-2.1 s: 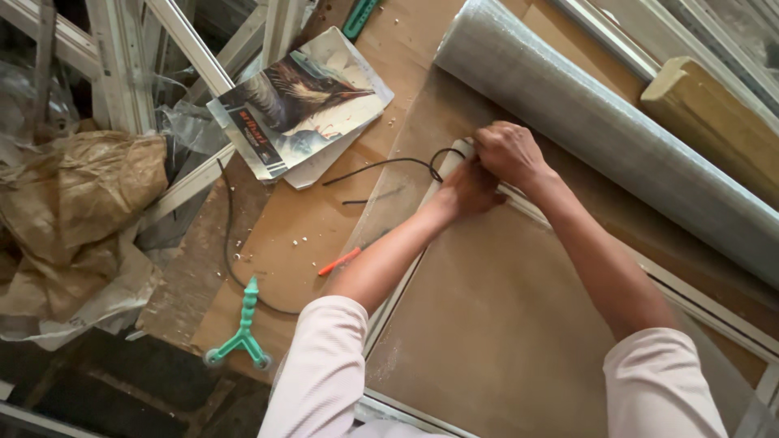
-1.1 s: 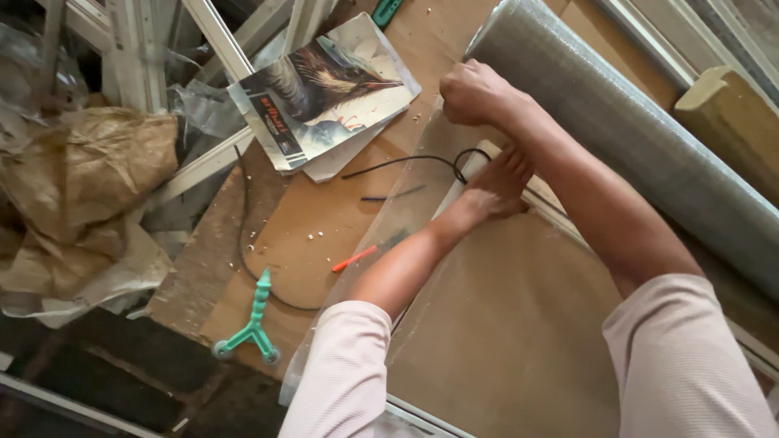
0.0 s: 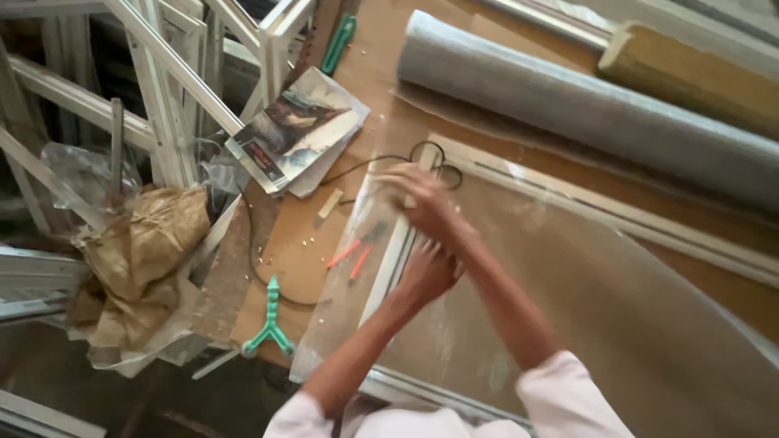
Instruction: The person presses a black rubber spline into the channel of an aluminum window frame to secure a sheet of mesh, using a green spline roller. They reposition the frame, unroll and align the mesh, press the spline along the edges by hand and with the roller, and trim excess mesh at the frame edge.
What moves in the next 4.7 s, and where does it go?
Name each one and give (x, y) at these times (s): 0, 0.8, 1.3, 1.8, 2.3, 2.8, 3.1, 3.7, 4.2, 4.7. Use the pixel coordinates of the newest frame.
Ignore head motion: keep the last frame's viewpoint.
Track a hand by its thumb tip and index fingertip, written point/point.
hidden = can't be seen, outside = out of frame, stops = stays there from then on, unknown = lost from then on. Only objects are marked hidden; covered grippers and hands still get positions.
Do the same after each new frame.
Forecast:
white aluminum window frame: (584, 335) (597, 322) (683, 341) outside (648, 388) (624, 363) (641, 341) (612, 324) stops
translucent mesh sheet: (560, 322) (566, 312) (663, 324) outside (624, 383) (620, 348) (642, 321) (615, 310) stops
green spline roller: (270, 320) (270, 320) (270, 320) (270, 320) (270, 320) (270, 320) (270, 320) (270, 320) (270, 320) (299, 367)
black rubber spline: (435, 161) (412, 147) hidden hidden hidden outside outside outside outside outside
left hand: (470, 258)/(464, 223) (466, 410)/(443, 399) outside/(520, 420) outside outside outside/(455, 424) (467, 400)/(474, 395) (355, 373)/(353, 377) (288, 325)/(268, 323) (317, 372)/(304, 370)
right hand: (390, 198)/(382, 184) (581, 210)/(599, 206) outside unknown

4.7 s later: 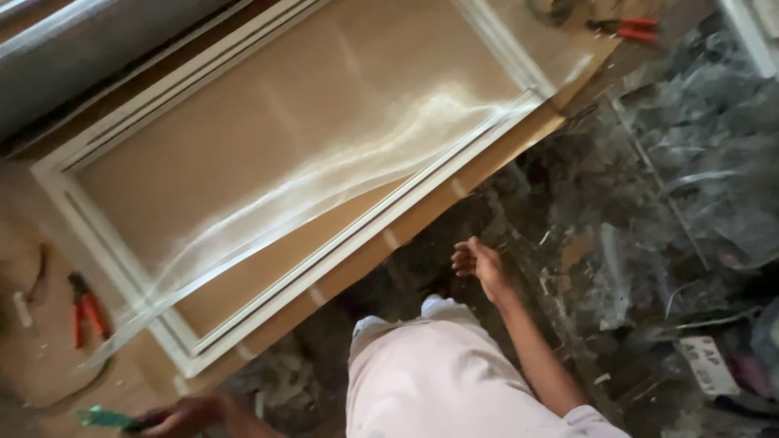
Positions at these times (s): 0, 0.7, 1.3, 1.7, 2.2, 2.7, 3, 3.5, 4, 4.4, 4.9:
translucent mesh sheet: (298, 128) (298, 128) (298, 128) (298, 128) (420, 100) (425, 87) (430, 72) (435, 67) (445, 68) (445, 74) (451, 73)
green spline roller: (112, 420) (564, 227) (577, 122) (549, 59) (524, 43) outside (532, 52) (517, 48) (511, 55) (513, 60) (497, 71)
left hand: (133, 405)/(122, 417) (549, 235)/(571, 214) (528, 131)/(522, 135) (522, 108)/(507, 125) (509, 107)/(513, 122) (505, 109)/(512, 124) (512, 98)/(511, 116) (515, 97)/(513, 111) (518, 102)/(513, 111) (515, 107)/(511, 118) (501, 118)/(507, 133)
right hand: (473, 234)/(453, 244) (529, 251)/(523, 234) (564, 140)/(552, 130) (536, 67)/(524, 71) (499, 49)/(498, 51) outside (516, 66)/(510, 69) (519, 75)/(513, 73) (518, 83)/(511, 80) (518, 87)/(513, 84) (516, 90)/(516, 83)

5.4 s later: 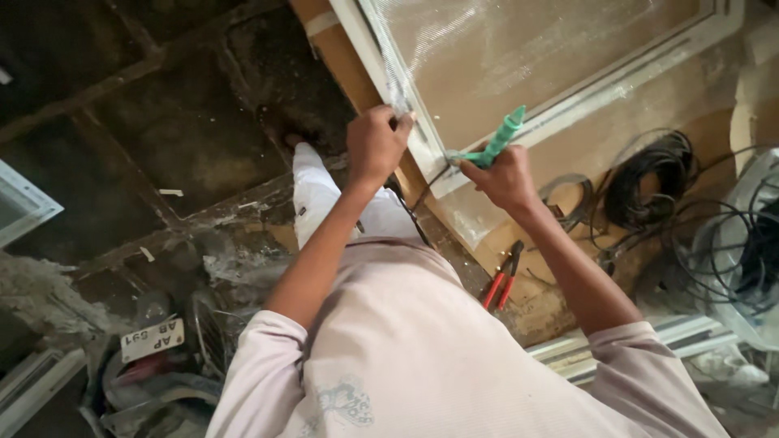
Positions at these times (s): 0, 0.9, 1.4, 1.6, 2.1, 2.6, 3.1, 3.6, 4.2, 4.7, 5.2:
translucent mesh sheet: (511, 49) (511, 31) stops
green spline roller: (497, 142) (486, 127) (471, 200) (462, 208) (480, 205) (472, 190) (464, 184) (466, 182) (475, 183) (475, 193) (478, 204)
black rubber spline: (427, 187) (427, 187) (424, 190) (431, 186) (423, 185) (409, 174) (405, 173) (409, 179) (381, 141) (434, 47) (415, 43)
left hand: (414, 114)/(396, 127) (415, 110)/(393, 122) (406, 200)/(415, 229) (416, 194)/(425, 213) (400, 197)/(403, 208) (376, 161)/(384, 180) (345, 117)/(348, 122) (371, 144)/(380, 163) (477, 139)/(471, 130) (448, 68)/(429, 71) (434, 74)/(420, 74)
right hand: (460, 159)/(467, 160) (450, 147)/(461, 149) (466, 181)/(470, 175) (464, 182)/(467, 174) (463, 199)/(469, 188) (452, 184)/(461, 177) (448, 180)/(457, 173) (447, 177)/(457, 169) (453, 180)/(461, 172) (451, 181)/(461, 177) (453, 188)/(462, 184)

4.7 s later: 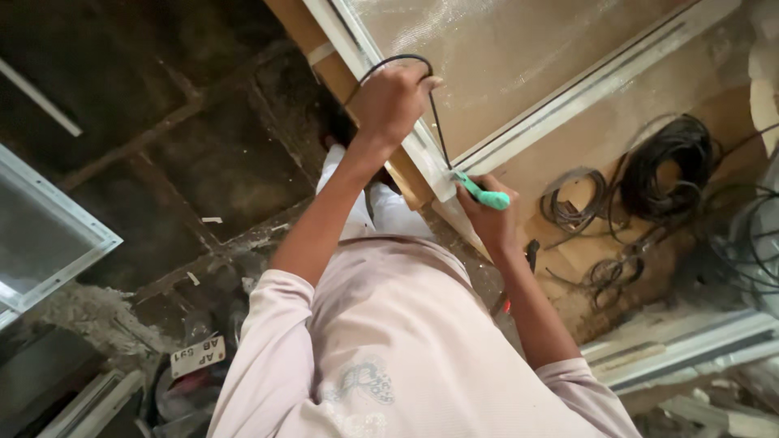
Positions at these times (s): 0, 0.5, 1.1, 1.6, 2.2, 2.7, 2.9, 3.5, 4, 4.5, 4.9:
translucent mesh sheet: (493, 49) (493, 49) (493, 49) (493, 49) (493, 49) (493, 49) (493, 49) (493, 49) (490, 18) (485, 26) (477, 1)
green spline roller: (482, 193) (486, 203) (472, 180) (462, 167) (457, 159) (492, 185) (524, 173) (474, 107) (470, 113) stops
black rubber spline: (420, 60) (410, 70) (405, 73) (402, 69) (403, 66) (407, 138) (402, 133) stops
left hand: (442, 78)/(424, 82) (429, 84)/(417, 86) (427, 88)/(418, 90) (423, 84)/(415, 86) (423, 83)/(411, 90) (381, 141)/(377, 159) (313, 181)/(322, 195) (398, 98)/(379, 105) (415, 123)/(397, 143) (412, 120)/(400, 150) (400, 92)/(384, 133)
right hand: (458, 183)/(468, 179) (460, 190)/(469, 186) (451, 180)/(463, 181) (439, 160)/(451, 164) (439, 165)/(455, 170) (460, 183)/(468, 179) (481, 165)/(487, 158) (440, 125)/(449, 120) (437, 130)/(446, 129) (435, 132)/(444, 131) (430, 124)/(440, 122)

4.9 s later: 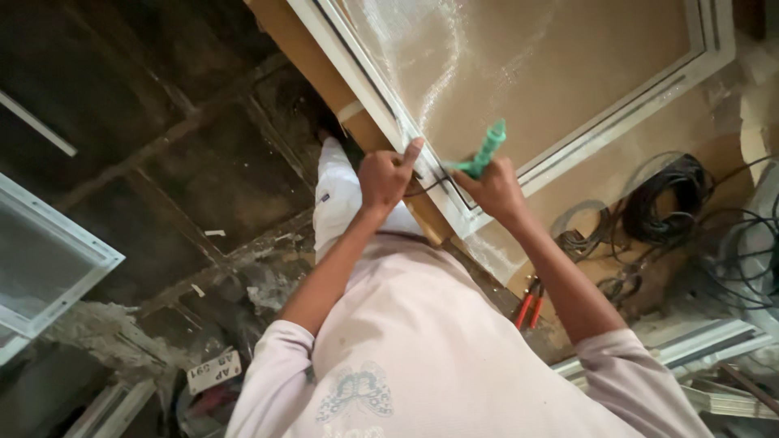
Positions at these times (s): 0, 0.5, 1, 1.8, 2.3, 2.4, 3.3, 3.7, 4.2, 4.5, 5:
translucent mesh sheet: (499, 67) (493, 51) (486, 35) stops
green spline roller: (483, 156) (460, 123) (479, 182) (467, 198) (461, 195) (458, 187) (439, 152) (481, 210) (480, 212) (555, 177) (502, 164)
black rubber spline: (425, 190) (425, 190) (409, 188) (387, 56) (357, 66) (356, 64) (357, 38) (352, 34) (349, 182) (386, 137) (386, 137)
left hand: (422, 142)/(404, 175) (414, 135)/(414, 167) (375, 173)/(384, 209) (402, 82)/(387, 77) (392, 91)/(383, 95) (395, 90)/(383, 94) (396, 73)/(386, 74) (389, 68)/(380, 67) (277, 181)/(298, 179) (270, 174)/(284, 170) (222, 138)/(181, 133)
right hand: (450, 169)/(459, 165) (433, 142)/(445, 140) (456, 188)/(462, 177) (449, 195)/(461, 196) (442, 188)/(455, 193) (438, 181)/(453, 187) (420, 151)/(434, 157) (463, 212)/(475, 214) (459, 209)/(468, 206) (521, 168)/(528, 157) (470, 154)/(483, 141)

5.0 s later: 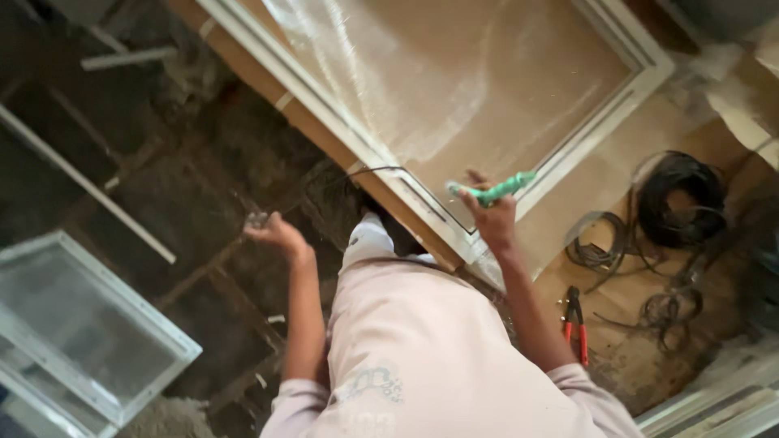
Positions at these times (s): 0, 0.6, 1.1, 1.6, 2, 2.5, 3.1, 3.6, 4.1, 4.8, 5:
translucent mesh sheet: (438, 61) (438, 61) (438, 61) (422, 73) (423, 72) (420, 76) (423, 68) (420, 69) (406, 46) (421, 54) (421, 54)
green spline roller: (493, 191) (438, 143) (435, 149) (444, 150) (444, 154) (447, 156) (445, 157) (418, 130) (399, 110) (428, 129) (445, 186)
left hand: (267, 207)/(239, 207) (394, 193)/(385, 178) (384, 184)/(377, 184) (384, 160)/(376, 177) (392, 167)/(379, 182) (389, 168)/(383, 181) (380, 149)/(380, 171) (365, 142)/(360, 155) (353, 128)/(354, 147) (314, 149)/(330, 167) (349, 179)/(369, 191)
right hand: (462, 187)/(473, 177) (416, 162)/(423, 161) (418, 168)/(431, 169) (421, 169)/(432, 173) (422, 172)/(430, 171) (424, 173)/(431, 175) (423, 172)/(432, 172) (399, 152)/(413, 158) (384, 135)/(400, 137) (407, 149)/(416, 153) (426, 190)/(433, 185)

